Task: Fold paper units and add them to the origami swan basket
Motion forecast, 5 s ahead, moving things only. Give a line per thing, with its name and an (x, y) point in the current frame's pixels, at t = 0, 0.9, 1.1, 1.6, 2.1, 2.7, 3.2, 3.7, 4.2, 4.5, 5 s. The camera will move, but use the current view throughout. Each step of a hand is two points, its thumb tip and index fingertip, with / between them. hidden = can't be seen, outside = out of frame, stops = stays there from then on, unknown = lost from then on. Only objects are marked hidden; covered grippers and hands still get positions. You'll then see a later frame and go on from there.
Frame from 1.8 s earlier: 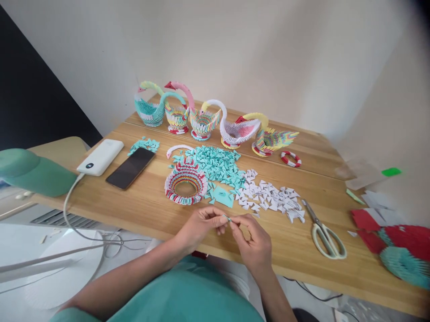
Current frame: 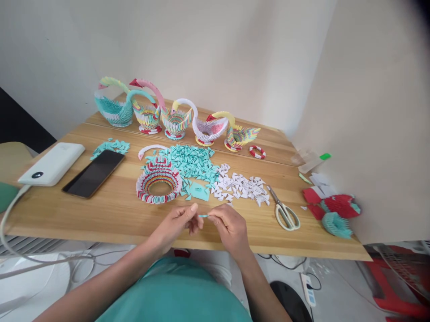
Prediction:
small teal folded paper unit: (203, 216) (210, 210) (207, 209) (207, 207) (201, 201) (197, 201) (194, 204) stops
white-handled scissors: (282, 209) (280, 205) (292, 209) (228, 225) (220, 232) (217, 228) (212, 239) stops
left hand: (198, 206)/(201, 224) (210, 206)/(206, 214) (207, 203)/(204, 213) (207, 204)/(206, 206) (200, 198)/(200, 197) (196, 196)/(196, 197) (192, 196)/(193, 199) (190, 197)/(190, 200) stops
right hand: (212, 214)/(207, 219) (284, 214)/(284, 207) (285, 216)/(291, 205) (224, 229)/(224, 210) (225, 240)/(220, 224) (222, 238)/(219, 221) (215, 248)/(211, 233) (214, 248)/(209, 233) stops

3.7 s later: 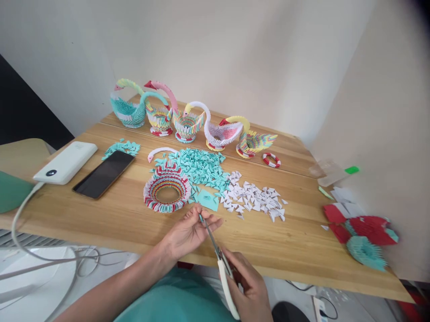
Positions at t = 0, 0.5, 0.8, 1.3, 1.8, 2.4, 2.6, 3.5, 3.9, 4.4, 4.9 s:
small teal folded paper unit: (201, 217) (201, 217) (201, 219) (201, 219) (207, 214) (207, 216) (208, 217) (205, 212) (207, 216) (205, 222) (203, 227)
white-handled scissors: (220, 259) (219, 260) (220, 260) (218, 261) (231, 252) (232, 256) (231, 256) (256, 257) (298, 227) (298, 230) (298, 230)
left hand: (199, 209)/(199, 213) (199, 208)/(198, 211) (200, 209)/(199, 213) (200, 208)/(199, 214) (209, 215)/(211, 210) (206, 210)/(208, 212) (207, 210)/(209, 212) (204, 206)/(204, 208) (207, 210)/(206, 214) (208, 226)/(205, 225) (198, 230)/(200, 232)
right hand: (222, 269)/(217, 250) (222, 269)/(218, 250) (220, 269)/(217, 250) (219, 270)/(215, 250) (235, 260)/(231, 241) (238, 266)/(230, 248) (235, 265)/(227, 247) (262, 258)/(257, 240) (299, 229)/(297, 221) (209, 227)/(201, 219) (206, 227)/(203, 227)

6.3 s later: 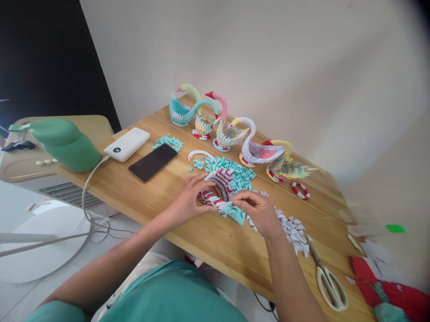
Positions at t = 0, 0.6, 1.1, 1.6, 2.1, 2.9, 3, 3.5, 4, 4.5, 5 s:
small teal folded paper unit: (228, 205) (235, 207) (238, 211) (238, 214) (208, 220) (209, 219) (209, 218) (210, 216) (212, 216) (210, 216) hidden
red, white and teal unfinished origami basket: (215, 191) (219, 192) (221, 194) (223, 196) (211, 197) (212, 196) stops
left hand: (216, 209)/(217, 186) (220, 210)/(221, 189) (222, 212)/(223, 194) (221, 213)/(223, 198) (203, 219)/(206, 205) (205, 213)/(207, 216) (206, 213)/(207, 216) (206, 211)/(207, 213) (208, 211)/(208, 213) (207, 212)/(210, 211) (205, 213)/(204, 185)
right hand: (232, 201)/(232, 202) (240, 207)/(239, 208) (242, 213)/(243, 214) (244, 217)/(242, 219) (219, 222)/(211, 226) (222, 221)/(211, 224) (222, 220)/(211, 224) (223, 219)/(211, 221) (223, 217)/(214, 220) (219, 214)/(213, 222) (214, 211)/(215, 202)

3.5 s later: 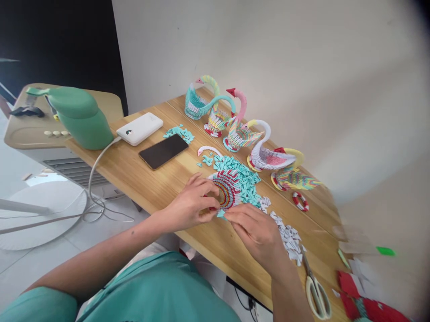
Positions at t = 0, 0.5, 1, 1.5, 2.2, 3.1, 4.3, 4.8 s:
red, white and teal unfinished origami basket: (223, 191) (223, 191) (221, 191) (220, 192) (221, 191) (251, 168) (245, 177) (249, 177)
left hand: (217, 208)/(217, 210) (219, 208)/(218, 210) (217, 209)/(221, 209) (212, 209)/(216, 182) (216, 207)/(219, 191) (244, 180)/(230, 147) (239, 180)/(225, 155) (245, 193)/(230, 154)
right hand: (235, 219)/(222, 219) (233, 216)/(225, 218) (231, 213)/(224, 220) (224, 209)/(226, 200) (222, 208)/(222, 204) (275, 197)/(268, 181) (275, 178)/(263, 174) (277, 179)/(267, 181)

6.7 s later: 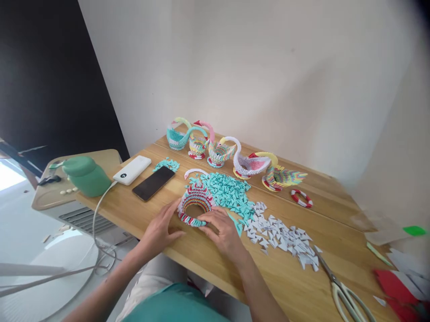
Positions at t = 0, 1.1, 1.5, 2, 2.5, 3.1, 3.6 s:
left hand: (184, 228)/(182, 199) (200, 225)/(200, 225) (201, 223)/(201, 225) (200, 223)/(201, 222) (193, 220)/(196, 220) (195, 221)/(197, 221) (197, 223)/(199, 223)

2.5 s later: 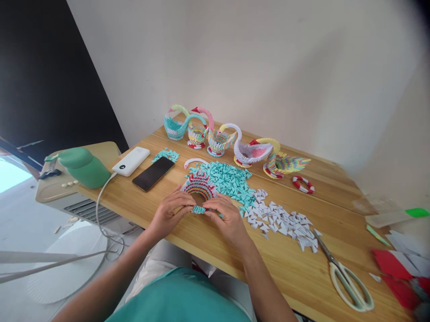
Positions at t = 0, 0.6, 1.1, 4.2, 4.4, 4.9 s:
curved white origami swan neck: (194, 160) (194, 160) (194, 160) (228, 163) (242, 160) (243, 184)
left hand: (193, 207)/(196, 208) (194, 208)/(197, 208) (197, 210)/(199, 210) (217, 154)/(221, 145) (189, 180)/(187, 157) (191, 217)/(181, 194)
right hand: (205, 211)/(201, 209) (205, 211)/(201, 209) (202, 212)/(199, 210) (225, 178)/(222, 177) (225, 184)/(225, 183) (217, 191)/(217, 189)

